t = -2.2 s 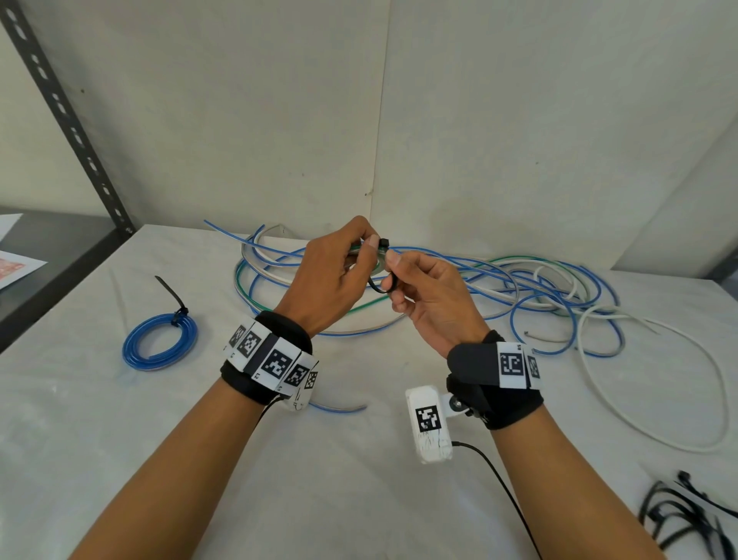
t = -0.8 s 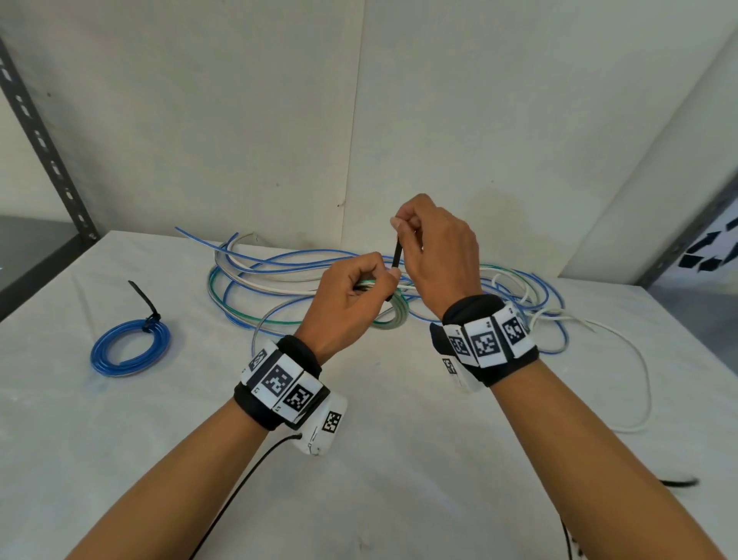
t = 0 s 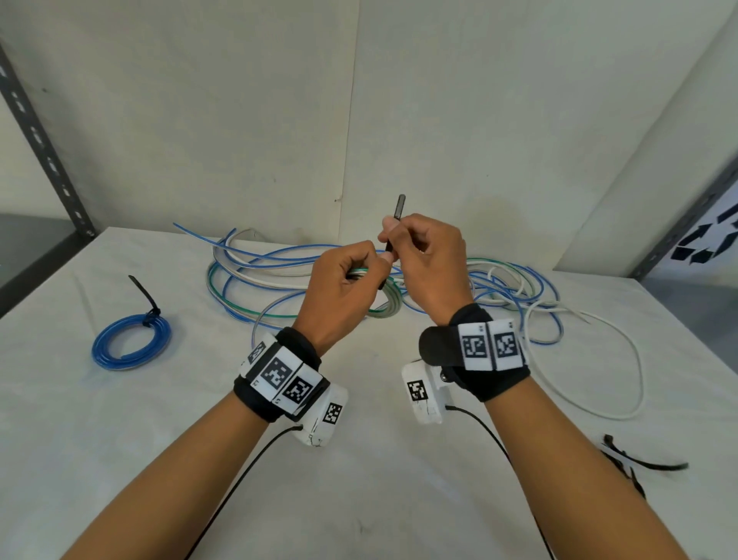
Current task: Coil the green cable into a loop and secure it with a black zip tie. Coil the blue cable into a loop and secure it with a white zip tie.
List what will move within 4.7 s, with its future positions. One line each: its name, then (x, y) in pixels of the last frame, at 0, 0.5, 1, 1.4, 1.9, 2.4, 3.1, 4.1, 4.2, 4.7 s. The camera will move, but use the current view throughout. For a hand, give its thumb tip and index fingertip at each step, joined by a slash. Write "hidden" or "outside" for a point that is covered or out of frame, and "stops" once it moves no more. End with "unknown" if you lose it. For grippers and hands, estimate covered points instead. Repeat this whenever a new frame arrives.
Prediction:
green cable: (378, 296) (384, 302) (368, 303) (317, 262) (280, 271) (143, 303) (112, 355) stops
black zip tie: (394, 229) (396, 231) (384, 238) (318, 233) (280, 248) (150, 276) (130, 330) (108, 332) stops
left hand: (387, 254)/(368, 285) (386, 260)/(373, 289) (369, 259)/(359, 288) (305, 248)/(310, 267) (266, 280)/(269, 268) (131, 291)/(146, 285) (89, 352)/(91, 340) (324, 303)/(324, 289) (349, 308)/(348, 290) (422, 317)/(427, 311)
right hand: (391, 217)/(383, 241) (395, 217)/(398, 241) (387, 220)/(386, 250) (334, 273)/(327, 279) (304, 274)/(302, 274) (188, 288)/(213, 300) (127, 351)/(154, 343) (386, 300)/(391, 286) (420, 300)/(421, 286) (470, 302)/(467, 283)

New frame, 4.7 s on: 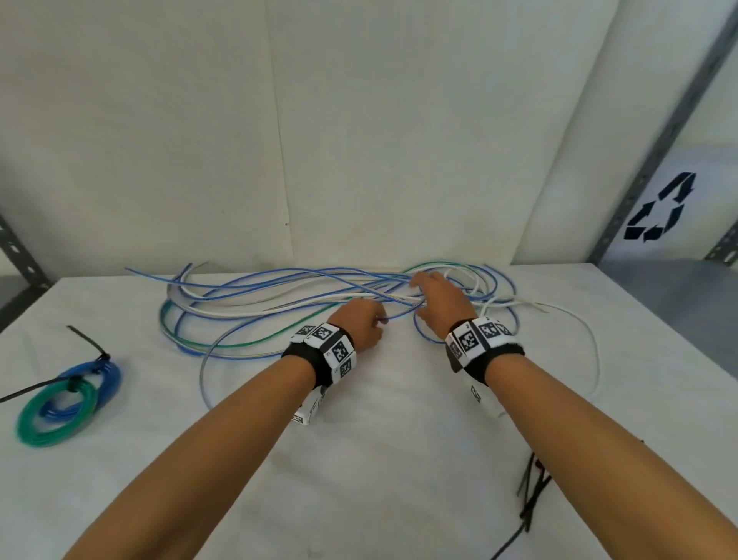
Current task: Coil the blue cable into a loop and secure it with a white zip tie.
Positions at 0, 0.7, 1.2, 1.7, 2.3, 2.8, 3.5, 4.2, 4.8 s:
blue cable: hidden (400, 216) (360, 260) (360, 183) (382, 110) (376, 23) (298, 208) (308, 253) (322, 248)
left hand: (376, 328)/(382, 321) (368, 234)/(362, 205) (381, 216)/(393, 225) (316, 277)/(313, 235) (345, 180)/(345, 163) (271, 25)/(275, 36) (233, 169)/(243, 164) (274, 237)/(259, 232) (292, 250)/(297, 239)
right hand: (422, 307)/(417, 288) (436, 191)/(438, 191) (380, 235)/(375, 255) (388, 155)/(387, 140) (434, 75)/(430, 36) (469, 154)/(453, 144) (394, 192)/(368, 210) (373, 247)/(384, 241) (339, 260)/(317, 256)

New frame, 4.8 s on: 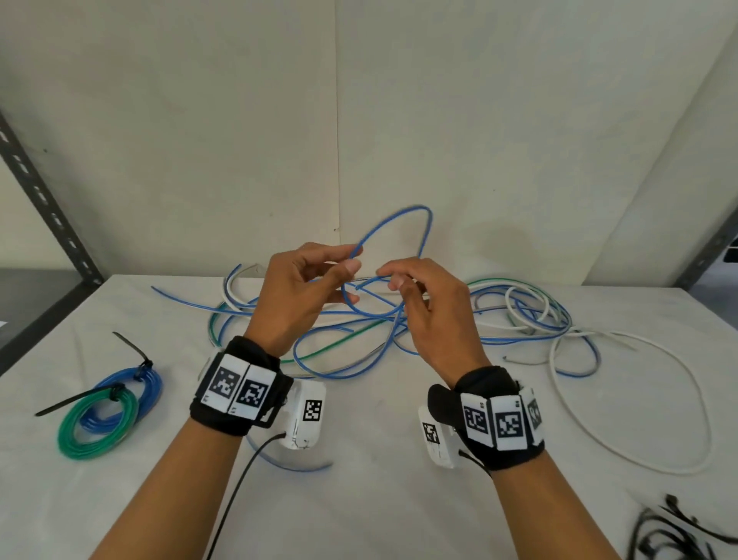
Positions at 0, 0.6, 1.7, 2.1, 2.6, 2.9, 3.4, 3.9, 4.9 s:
blue cable: (386, 263) (376, 286) (379, 261) (382, 311) (360, 268) (372, 240) (388, 311) (363, 278) (381, 327)
left hand: (352, 265)/(358, 252) (366, 303)/(371, 294) (355, 254)/(358, 244) (375, 307)/(376, 292) (341, 254)/(339, 246) (339, 234)/(343, 228) (378, 288)/(375, 261) (349, 267)/(347, 258) (379, 322)/(380, 308)
right hand: (404, 278)/(379, 273) (382, 285)/(377, 271) (403, 260)/(402, 244) (390, 296)/(379, 287) (416, 261)/(409, 249) (414, 254)/(411, 247) (402, 287)/(397, 280) (434, 262)/(427, 254) (391, 308)/(386, 302)

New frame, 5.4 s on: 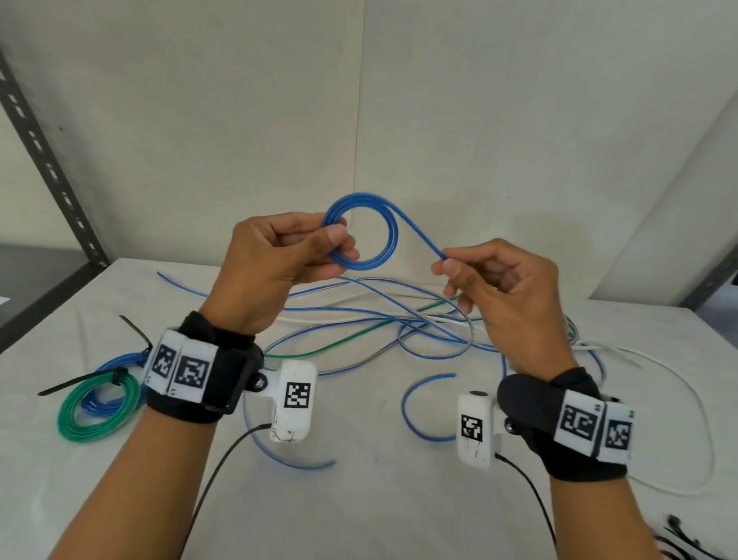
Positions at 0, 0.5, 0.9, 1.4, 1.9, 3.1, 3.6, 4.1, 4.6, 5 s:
blue cable: (361, 232) (392, 220) (407, 237) (380, 320) (394, 242) (367, 241) (398, 237) (389, 302) (387, 268) (381, 246)
left hand: (335, 229)/(342, 224) (366, 231)/(374, 224) (396, 254)/(395, 238) (376, 314)/(376, 303) (370, 242)/(375, 236) (341, 229)/(347, 232) (373, 239)/(383, 238) (374, 301)/(377, 290) (371, 266)/(373, 260) (359, 241)/(365, 238)
right hand: (449, 263)/(448, 257) (417, 257)/(424, 258) (436, 255)/(442, 262) (410, 303)/(409, 300) (423, 261)/(433, 249) (437, 267)/(440, 263) (432, 255)/(445, 259) (419, 289)/(429, 285) (436, 262)/(441, 254) (426, 272)/(434, 276)

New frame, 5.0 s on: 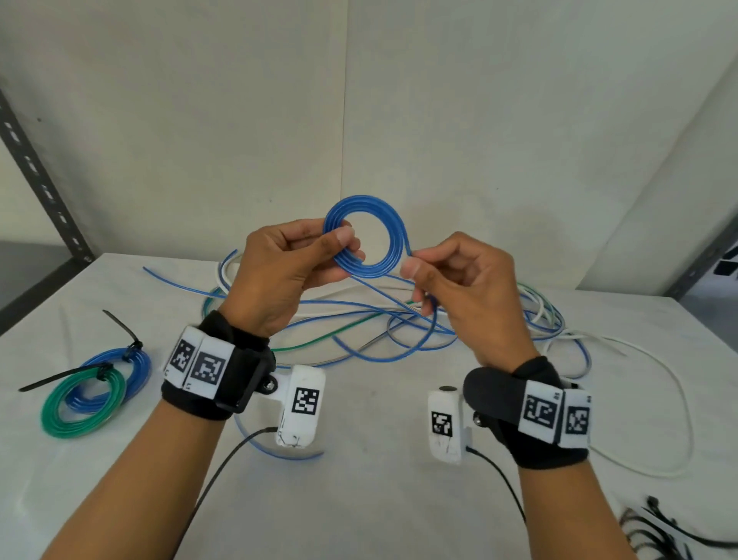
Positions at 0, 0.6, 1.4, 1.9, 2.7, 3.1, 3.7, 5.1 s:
blue cable: (366, 237) (385, 226) (368, 256) (382, 235) (373, 324) (363, 294) (395, 231) (381, 285)
left hand: (343, 232)/(350, 229) (365, 237)/(371, 232) (342, 249)/(347, 245) (350, 235)/(362, 233) (365, 309)/(371, 299) (351, 290)/(350, 280) (368, 246)/(378, 240) (368, 265)/(377, 273)
right hand: (410, 263)/(419, 266) (416, 243)/(427, 241) (431, 259)/(432, 246) (429, 240)/(431, 230) (388, 306)/(375, 285) (396, 281)/(389, 266) (427, 238)/(443, 236) (409, 269)/(421, 263)

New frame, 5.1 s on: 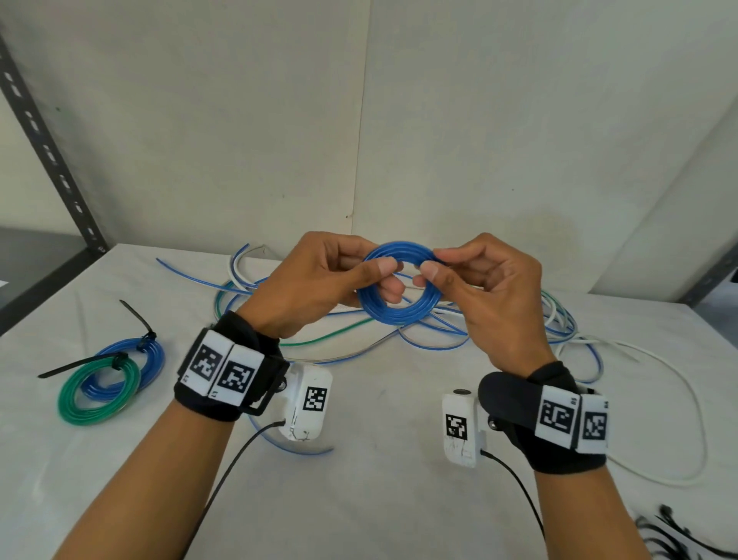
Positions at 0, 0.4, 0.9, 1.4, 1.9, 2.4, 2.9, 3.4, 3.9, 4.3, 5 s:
blue cable: (399, 283) (387, 301) (401, 294) (522, 352) (587, 459) (565, 448) (519, 403) (414, 333) (358, 310) (352, 299) (356, 279)
white zip tie: hidden hidden hidden hidden hidden hidden (673, 409) (465, 306) (366, 298) (356, 290) (385, 275)
black zip tie: hidden hidden hidden hidden hidden hidden (690, 495) (648, 494) (601, 493) stops
left hand: (386, 263)/(394, 271) (385, 281)/(388, 287) (397, 244)/(404, 282) (530, 297)/(521, 331) (625, 421)/(592, 445) (600, 411)/(573, 432) (545, 359)/(529, 382) (419, 296)/(410, 318) (356, 276)/(361, 300) (350, 262)/(360, 276) (375, 251)/(372, 268)
right hand: (427, 268)/(440, 263) (418, 290)/(425, 279) (426, 287)/(431, 271) (548, 338)/(556, 324) (703, 554)/(701, 534) (704, 551)/(717, 523) (687, 429)/(685, 436) (467, 301)/(469, 295) (376, 316)/(375, 316) (370, 309)/(363, 304) (395, 272)/(381, 307)

